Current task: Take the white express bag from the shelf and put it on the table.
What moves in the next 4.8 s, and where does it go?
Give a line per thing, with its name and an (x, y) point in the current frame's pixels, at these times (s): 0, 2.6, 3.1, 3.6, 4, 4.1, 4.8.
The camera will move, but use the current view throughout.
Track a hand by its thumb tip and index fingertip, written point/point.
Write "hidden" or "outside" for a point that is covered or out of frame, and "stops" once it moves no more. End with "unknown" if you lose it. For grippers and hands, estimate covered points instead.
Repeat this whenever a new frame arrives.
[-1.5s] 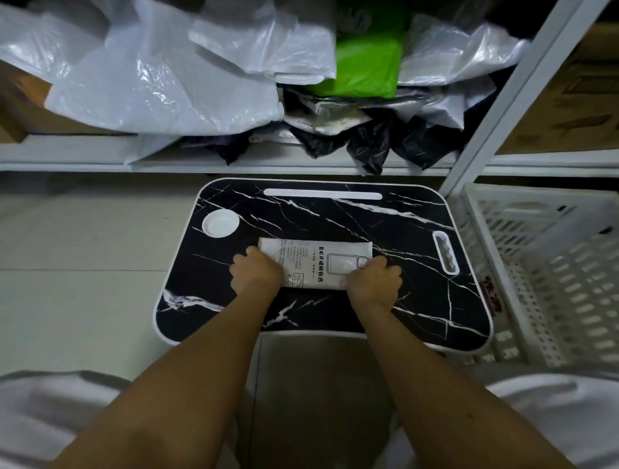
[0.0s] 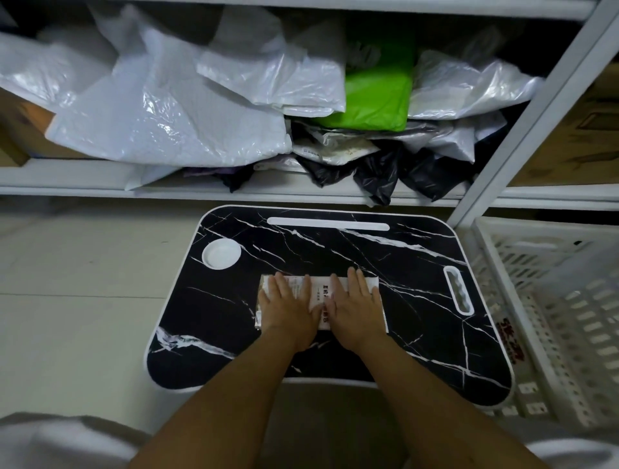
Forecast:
small white printed phone case packet: (321, 302) (217, 301) stops
white padded express bag: (278, 64) (284, 58) (326, 141) (326, 285) (322, 297) stops
right hand: (329, 295)/(337, 270) (358, 85)/(345, 66) (420, 204)/(410, 175) (414, 334)/(402, 308) (367, 316)/(379, 293) (347, 304)/(359, 273) (343, 317)/(347, 312)

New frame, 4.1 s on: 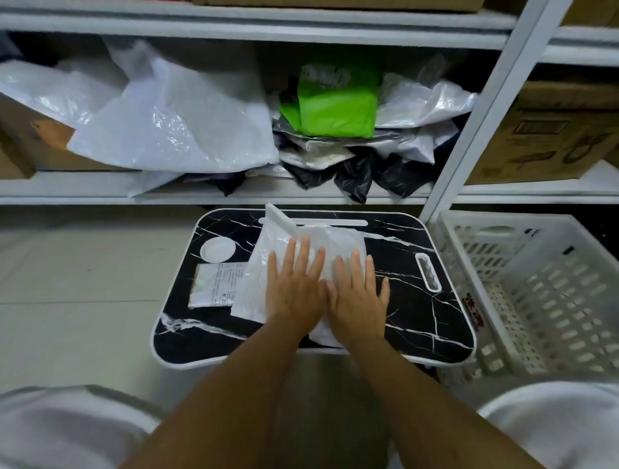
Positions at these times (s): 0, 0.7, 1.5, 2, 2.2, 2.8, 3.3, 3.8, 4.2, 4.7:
white padded express bag: (305, 274) (308, 279) (312, 283) (311, 288) (312, 287) (309, 285) (304, 282) (232, 282) (230, 284) (236, 282)
left hand: (326, 280)/(320, 243) (323, 297)/(317, 276) (313, 255)/(306, 249) (308, 257)/(290, 239) (299, 258)/(277, 247) (309, 294)/(298, 266) (248, 268)/(253, 250) (188, 266)/(167, 263) (222, 278)/(209, 259) (242, 278)/(234, 257)
right hand: (331, 280)/(340, 255) (329, 297)/(332, 293) (318, 251)/(325, 239) (313, 252)/(321, 235) (321, 246)/(340, 234) (319, 285)/(323, 265) (348, 261)/(368, 264) (281, 250)/(289, 239) (237, 291)/(239, 265) (246, 299)/(258, 284)

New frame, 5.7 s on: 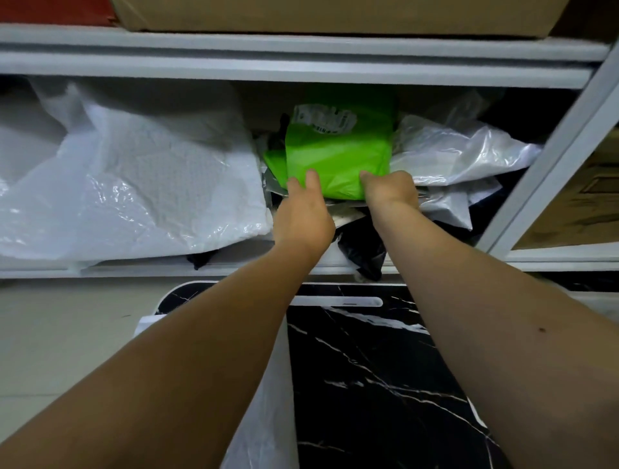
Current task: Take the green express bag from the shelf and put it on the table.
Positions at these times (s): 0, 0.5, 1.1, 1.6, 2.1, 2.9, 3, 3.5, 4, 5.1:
green express bag: (339, 147) (357, 135) (412, 289) (420, 421) (409, 412) (396, 404) (396, 402) (400, 409) (407, 416) (397, 417)
left hand: (314, 212)/(310, 175) (329, 210)/(302, 151) (349, 392)/(331, 351) outside outside/(413, 422) (407, 439)/(396, 384) (403, 429)/(379, 381) (392, 388)/(386, 352) (327, 364)/(316, 356) (406, 392)/(394, 351)
right hand: (365, 169)/(384, 181) (400, 158)/(407, 149) (479, 353)/(480, 350) outside outside/(410, 436) (407, 419)/(405, 373) (411, 405)/(415, 378) (388, 367)/(389, 333) (412, 359)/(411, 326) (413, 354)/(429, 334)

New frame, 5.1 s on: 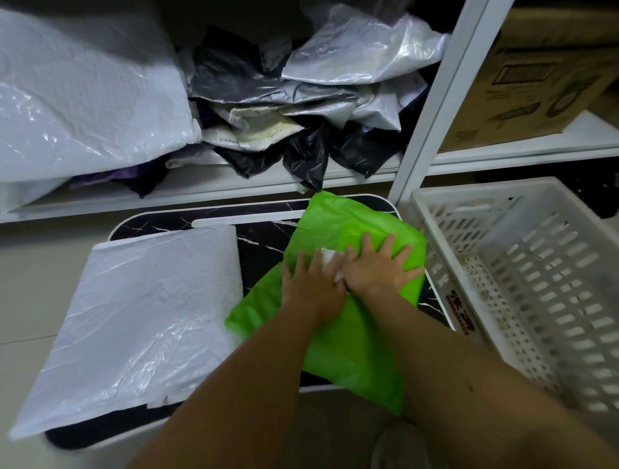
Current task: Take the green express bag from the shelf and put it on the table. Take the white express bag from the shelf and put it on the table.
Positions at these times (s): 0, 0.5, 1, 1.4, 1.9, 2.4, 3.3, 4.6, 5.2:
green express bag: (339, 295) (338, 301) (339, 300) (337, 289) (337, 293) (350, 285) (150, 292) (126, 282) (126, 282)
glossy translucent white express bag: (364, 46) (364, 46) (364, 46) (364, 46) (364, 46) (364, 46) (364, 46) (364, 46) (370, 15)
left hand: (344, 273)/(335, 246) (350, 257)/(336, 227) (333, 263)/(311, 245) (355, 340)/(343, 286) (335, 319)/(311, 295) (362, 288)/(334, 266) (152, 289)/(129, 268) (260, 152)/(258, 144) (286, 132)/(282, 117)
right hand: (350, 245)/(366, 230) (352, 239)/(361, 220) (392, 241)/(401, 221) (357, 303)/(368, 279) (382, 303)/(412, 300) (426, 281)/(427, 288) (212, 264)/(216, 261) (335, 115)/(343, 95) (376, 80)/(383, 33)

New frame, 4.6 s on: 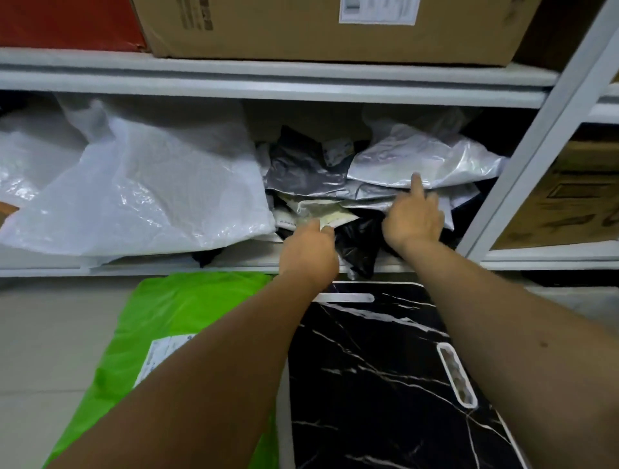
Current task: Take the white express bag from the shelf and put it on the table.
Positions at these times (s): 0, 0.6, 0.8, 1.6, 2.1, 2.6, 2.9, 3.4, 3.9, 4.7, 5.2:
glossy translucent white express bag: (424, 157) (433, 137) (430, 137) (402, 380) (415, 382) (388, 376) (385, 380) (382, 386) (379, 391) (383, 403) (377, 391)
left hand: (325, 244)/(322, 236) (349, 227)/(345, 211) (359, 175)/(359, 201) (337, 415)/(336, 390) (395, 398)/(380, 340) (388, 412)/(373, 369) (383, 384)/(354, 361) (373, 374)/(346, 344) (357, 371)/(315, 355) (315, 383)/(297, 366) (319, 376)/(303, 367)
right hand: (396, 216)/(403, 198) (437, 191)/(445, 154) (444, 201)/(456, 149) outside (412, 410)/(420, 370) (389, 420)/(400, 373) (458, 390)/(465, 387) (446, 383)/(447, 400) (432, 394)/(435, 408) (473, 359)/(444, 391) (460, 402)/(464, 419)

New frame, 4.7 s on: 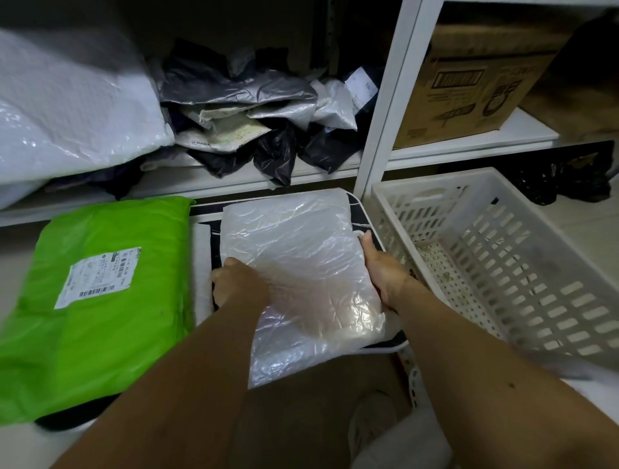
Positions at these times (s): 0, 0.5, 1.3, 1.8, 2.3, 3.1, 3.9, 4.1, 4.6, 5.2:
glossy translucent white express bag: (302, 280) (299, 275) (309, 284) (306, 282) (305, 280) (311, 287) (317, 294) stops
left hand: (243, 276)/(226, 268) (247, 273)/(235, 270) (309, 254)/(293, 231) (315, 277)/(295, 254) (307, 253)/(289, 229) (277, 248)/(254, 230) (314, 259)/(296, 229) (332, 249)/(316, 218) (298, 262)/(296, 233) (263, 279)/(258, 266)
right hand: (365, 229)/(350, 262) (363, 268)/(370, 282) (342, 258)/(351, 238) (323, 276)/(331, 258) (305, 246)/(312, 223) (302, 250)/(330, 229) (306, 290)/(345, 273) (306, 289)/(341, 271) (317, 289)/(336, 273) (373, 286)/(378, 278)

